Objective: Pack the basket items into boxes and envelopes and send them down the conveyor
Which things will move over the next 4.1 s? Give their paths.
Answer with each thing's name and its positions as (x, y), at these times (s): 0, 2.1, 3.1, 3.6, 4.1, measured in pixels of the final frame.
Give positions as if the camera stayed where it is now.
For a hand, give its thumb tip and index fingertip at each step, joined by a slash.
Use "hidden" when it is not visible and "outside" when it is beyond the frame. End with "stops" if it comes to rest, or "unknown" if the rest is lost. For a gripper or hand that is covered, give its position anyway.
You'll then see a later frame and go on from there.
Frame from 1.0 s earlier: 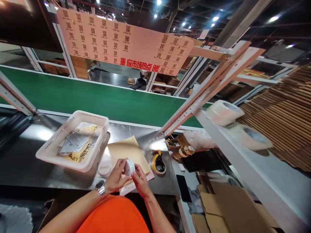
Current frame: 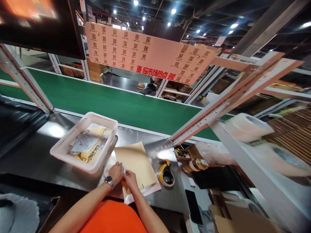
round white jar: (123, 172) (142, 171) (140, 168) stops
round white jar: hidden (134, 170) (131, 167) (129, 167) (127, 166)
clear plastic bag: (118, 171) (137, 172) stops
left hand: (122, 168)/(122, 165) (134, 185)/(139, 167) (99, 150)/(99, 149) (87, 146)/(83, 139) (76, 148)/(70, 139)

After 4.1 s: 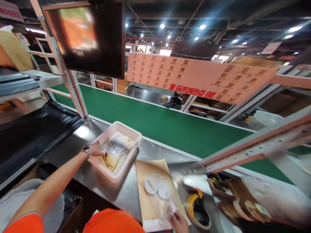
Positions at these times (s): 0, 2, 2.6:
round white jar: (164, 190) (167, 201) outside
round white jar: (151, 186) (153, 197) (171, 232)
round white jar: hidden (167, 219) outside
clear plastic bag: (160, 195) (162, 210) outside
left hand: (103, 154)/(99, 144) (153, 228)/(153, 219) (158, 200)/(155, 201)

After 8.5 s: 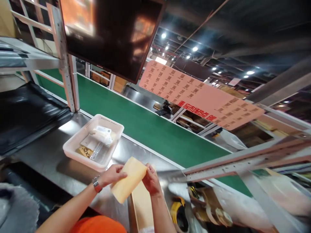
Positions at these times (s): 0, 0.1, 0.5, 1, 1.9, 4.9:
small yellow padded envelope: (129, 179) (134, 185) (137, 204) (134, 210) (116, 193) (111, 190)
flat white product packet: (103, 135) (103, 135) (103, 135) (103, 135) (103, 135) (87, 150)
left hand: (128, 173)/(127, 170) (131, 175)/(128, 178) (134, 192)/(132, 196) (131, 203)/(128, 203) (102, 165)/(101, 163) (76, 146)/(77, 154)
right hand: (147, 166)/(147, 169) (149, 170)/(148, 173) (143, 191)/(142, 182) (143, 197)/(141, 186) (129, 200)/(128, 197) (116, 132)/(119, 133)

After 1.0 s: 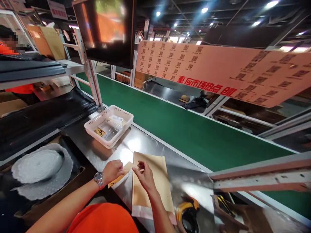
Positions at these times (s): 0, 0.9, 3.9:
small yellow padded envelope: (121, 174) (116, 165) (112, 162)
flat white product packet: (116, 122) (116, 122) (103, 132)
left hand: (124, 174)/(122, 172) (108, 141)/(108, 140) (92, 125)/(93, 131)
right hand: (132, 169)/(135, 163) (129, 177)/(129, 175) (123, 118)/(126, 119)

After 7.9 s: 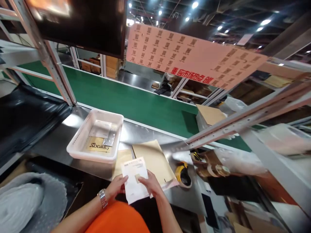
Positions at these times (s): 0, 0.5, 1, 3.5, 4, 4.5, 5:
flat white product packet: (135, 179) (140, 200) (143, 198) (135, 189) (138, 189) (135, 188) (136, 187)
left hand: (129, 175)/(133, 180) (140, 195)/(137, 190) unknown
right hand: (137, 177)/(137, 171) (142, 196)/(146, 179) (154, 196)/(154, 184) (136, 199)/(139, 187) (138, 199)/(143, 188) (136, 198)/(137, 188) (137, 196)/(140, 185)

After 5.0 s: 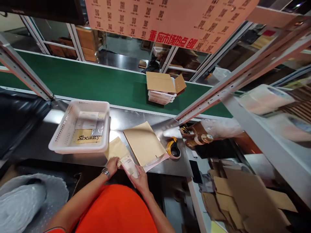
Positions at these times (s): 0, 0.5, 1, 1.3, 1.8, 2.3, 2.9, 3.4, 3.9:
small yellow padded envelope: (117, 150) (117, 151) (118, 150) (117, 151) (123, 152) (120, 166) (123, 165) (138, 168) (161, 182)
left hand: (117, 164)/(120, 161) (118, 164)/(120, 163) (118, 157)/(120, 157) (120, 162)/(123, 164) (121, 161)/(119, 159) (117, 175)/(119, 175) (114, 159)/(109, 164) (132, 167)/(131, 170) (169, 211)/(167, 205)
right hand: (130, 174)/(133, 165) (132, 175)/(133, 166) (130, 174)/(127, 166) (128, 170)/(129, 164) (122, 167)/(134, 155) (131, 183)/(128, 177) (134, 165)/(132, 168) (151, 168)/(148, 169) (171, 192)/(163, 190)

